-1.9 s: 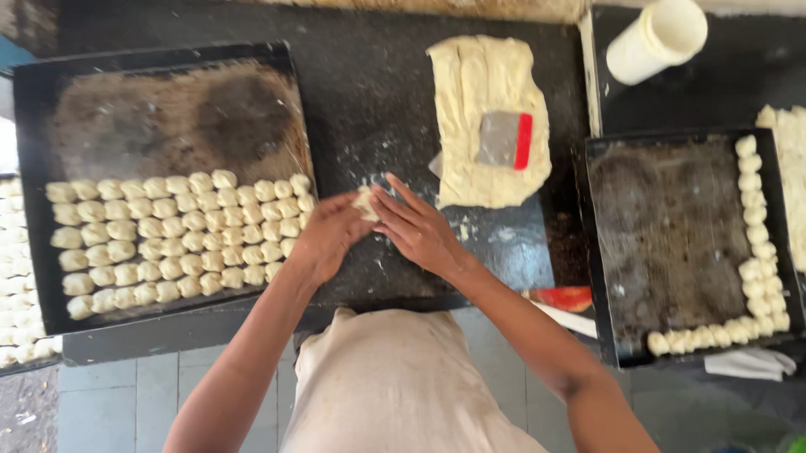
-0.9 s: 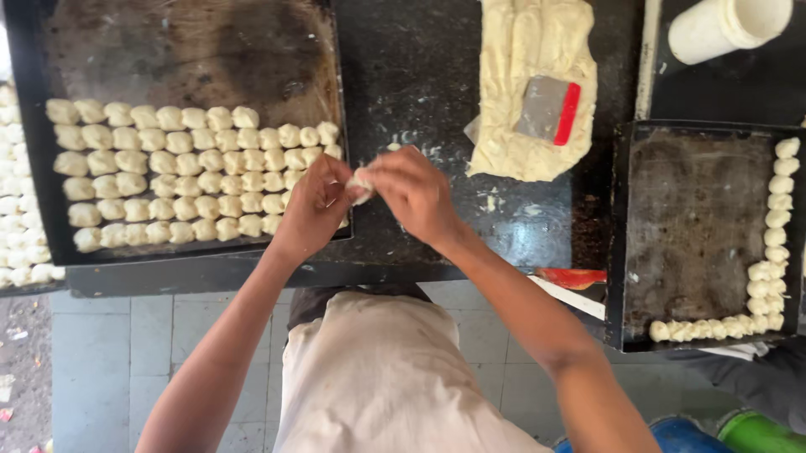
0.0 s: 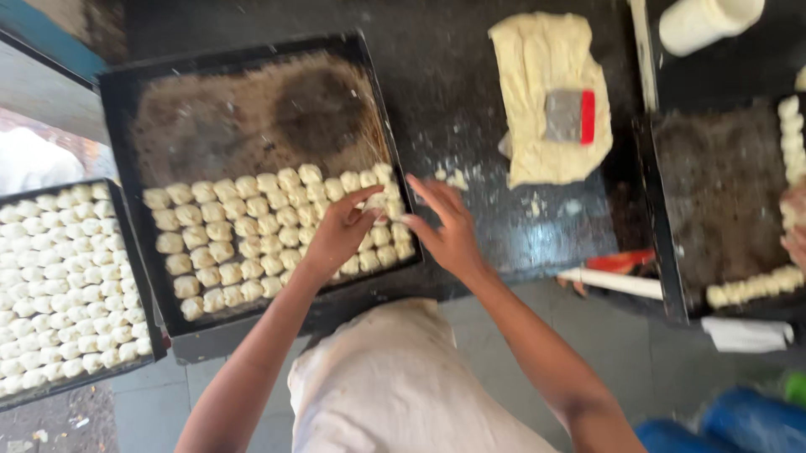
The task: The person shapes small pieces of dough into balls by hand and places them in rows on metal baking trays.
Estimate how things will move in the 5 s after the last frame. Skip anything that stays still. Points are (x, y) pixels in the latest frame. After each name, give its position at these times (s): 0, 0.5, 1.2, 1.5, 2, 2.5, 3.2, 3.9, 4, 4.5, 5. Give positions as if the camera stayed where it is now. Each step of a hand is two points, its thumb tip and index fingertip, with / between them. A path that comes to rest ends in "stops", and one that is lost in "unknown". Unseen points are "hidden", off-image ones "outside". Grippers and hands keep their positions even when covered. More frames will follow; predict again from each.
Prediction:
red-handled metal dough scraper: (569, 116) (569, 116) (569, 116) (569, 116) (532, 99) (595, 115) (610, 121) (487, 75) (532, 56) (533, 95) (533, 95)
long dough strip: hidden hidden hidden hidden hidden hidden hidden hidden hidden (555, 107) (554, 186)
small dough ball: (377, 203) (363, 205) (302, 169) (361, 160) (327, 162) stops
left hand: (376, 217)/(380, 197) (357, 213)/(372, 192) (303, 168)/(306, 152) (389, 163)/(389, 142) (506, 164)/(502, 156) (527, 184)/(539, 158) (549, 120)/(553, 112) (490, 169)/(486, 157) (488, 138)/(481, 132) (503, 118)/(498, 110) (469, 230)/(453, 187)
right hand: (407, 215)/(409, 188) (358, 211)/(352, 175) (384, 183)/(374, 170) (524, 191)/(524, 182) (540, 100)/(582, 71) (606, 105)/(605, 98) (634, 113)/(634, 105) (510, 67)/(511, 63) (547, 47)/(549, 48) (547, 128)/(537, 105) (501, 198)/(495, 159)

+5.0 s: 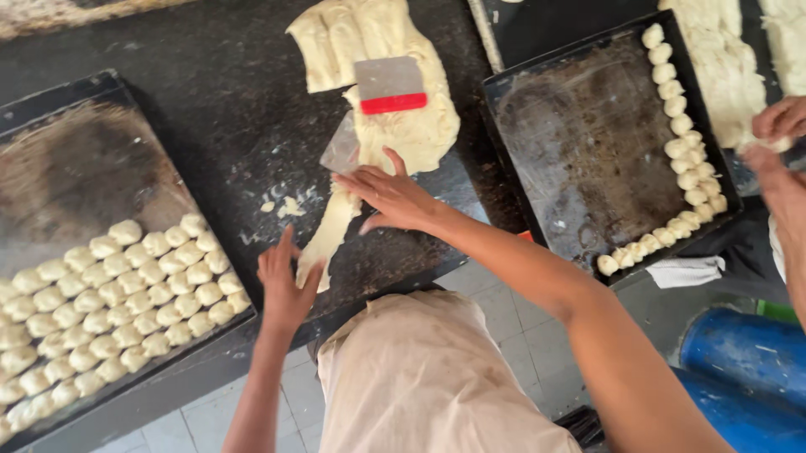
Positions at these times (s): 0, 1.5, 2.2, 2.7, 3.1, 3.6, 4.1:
red-handled metal dough scraper: (390, 84) (390, 84) (385, 87) (318, 254) (382, 215) (415, 199) (464, 187)
long dough strip: (330, 229) (383, 227) (383, 228) (401, 214) stops
small dough ball: hidden hidden hidden (292, 263) (262, 253) (301, 219) (352, 202)
left hand: (325, 262)/(290, 222) (328, 264)/(312, 232) (309, 258)/(310, 245) (283, 273)/(281, 264) (266, 263)/(252, 248) (298, 226)/(291, 215) (353, 211)/(344, 189)
right hand: (359, 217)/(342, 176) (352, 279)/(349, 239) (400, 96)/(401, 83) (308, 244)/(327, 221) (360, 219)/(376, 201) (410, 182)/(427, 167) (469, 160)/(488, 146)

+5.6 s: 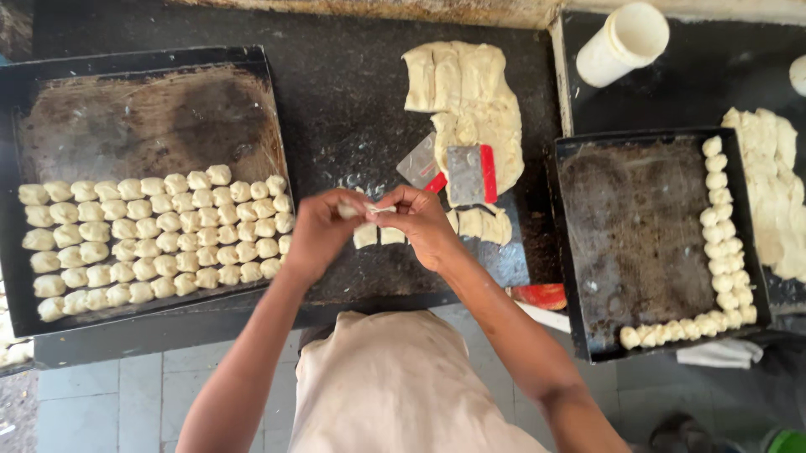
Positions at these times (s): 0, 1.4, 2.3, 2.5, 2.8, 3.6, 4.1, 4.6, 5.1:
small dough ball: (365, 209) (202, 183) (215, 173) stops
small dough ball: (365, 235) (365, 235) (313, 217) (328, 224) (333, 227) (251, 203) (225, 168) (233, 171) (233, 171)
small dough ball: (392, 235) (392, 235) (392, 235) (392, 235) (392, 235) (392, 235) (392, 235) (373, 201) (306, 212)
left hand: (362, 214)/(359, 203) (210, 176)/(211, 163) (296, 212)/(306, 200) (323, 236)/(314, 198) (318, 230)/(330, 209) (249, 214)/(256, 193) (216, 172)/(227, 155) (306, 207)/(314, 181) (288, 213)/(299, 202)
right hand: (374, 223)/(378, 213) (241, 197)/(222, 172) (334, 225)/(332, 208) (333, 230)/(328, 206) (337, 222)/(333, 201) (257, 228)/(239, 209) (231, 165)/(222, 148) (373, 205)/(371, 182) (349, 225)/(343, 213)

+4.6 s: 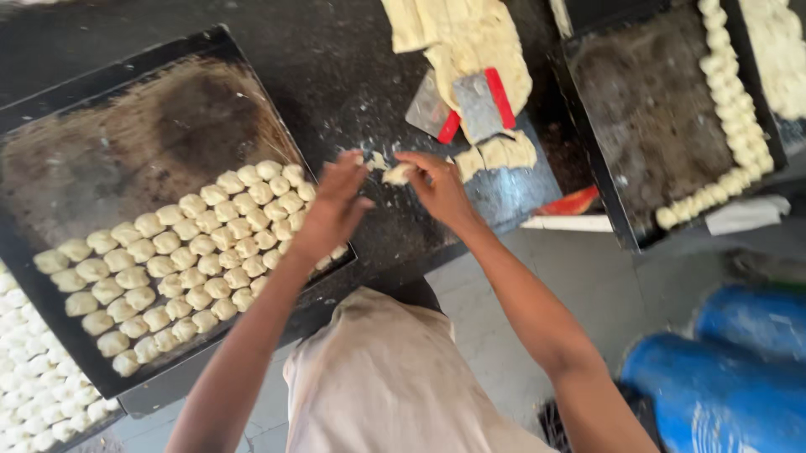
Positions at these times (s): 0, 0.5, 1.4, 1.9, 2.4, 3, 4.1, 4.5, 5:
small dough ball: (398, 174) (334, 206) (382, 205) (325, 216) (253, 219) (270, 174) stops
small dough ball: (467, 164) (467, 164) (467, 164) (467, 164) (467, 164) (417, 187) (350, 215) (292, 233) (151, 268)
left hand: (354, 197)/(355, 169) (334, 210)/(336, 196) (393, 208)/(387, 195) (320, 227)/(315, 204) (215, 207)/(223, 176) (306, 198)/(290, 174) (375, 224)/(369, 201) (274, 255)/(275, 226) (4, 341)/outside
right hand: (410, 175)/(403, 154) (388, 203)/(378, 193) (411, 209)/(403, 199) (347, 240)/(335, 232) (279, 235)/(258, 227) (420, 195)/(409, 183) (379, 206)/(366, 193) (298, 259)/(271, 247) (89, 313)/(48, 296)

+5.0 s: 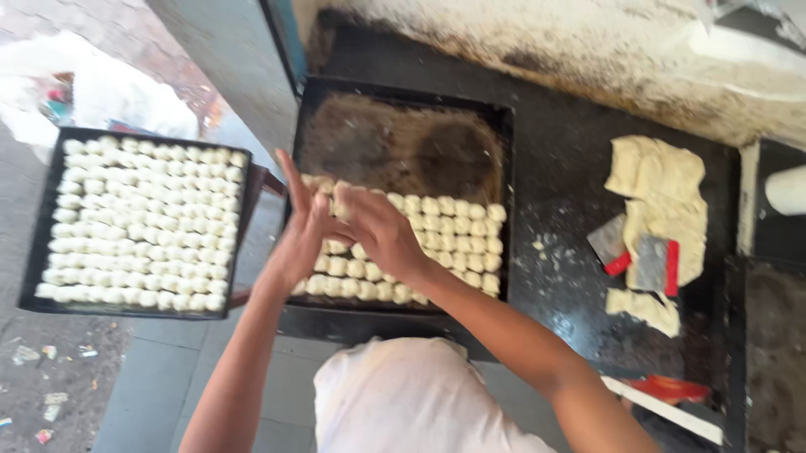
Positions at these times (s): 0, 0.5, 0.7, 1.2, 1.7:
small dough ball: (330, 201) (265, 156) (241, 140) (241, 140) hidden
small dough piece: (618, 301) (618, 301) (618, 301) (637, 280) (568, 276)
left hand: (320, 198)/(287, 158) (295, 164)/(294, 151) (345, 169)/(347, 151) (557, 271)/(569, 248) (590, 285)/(593, 271)
right hand: (350, 213)/(342, 186) (428, 197)/(421, 178) (560, 263)/(566, 247) (619, 287)/(627, 269) (647, 293)/(662, 274)

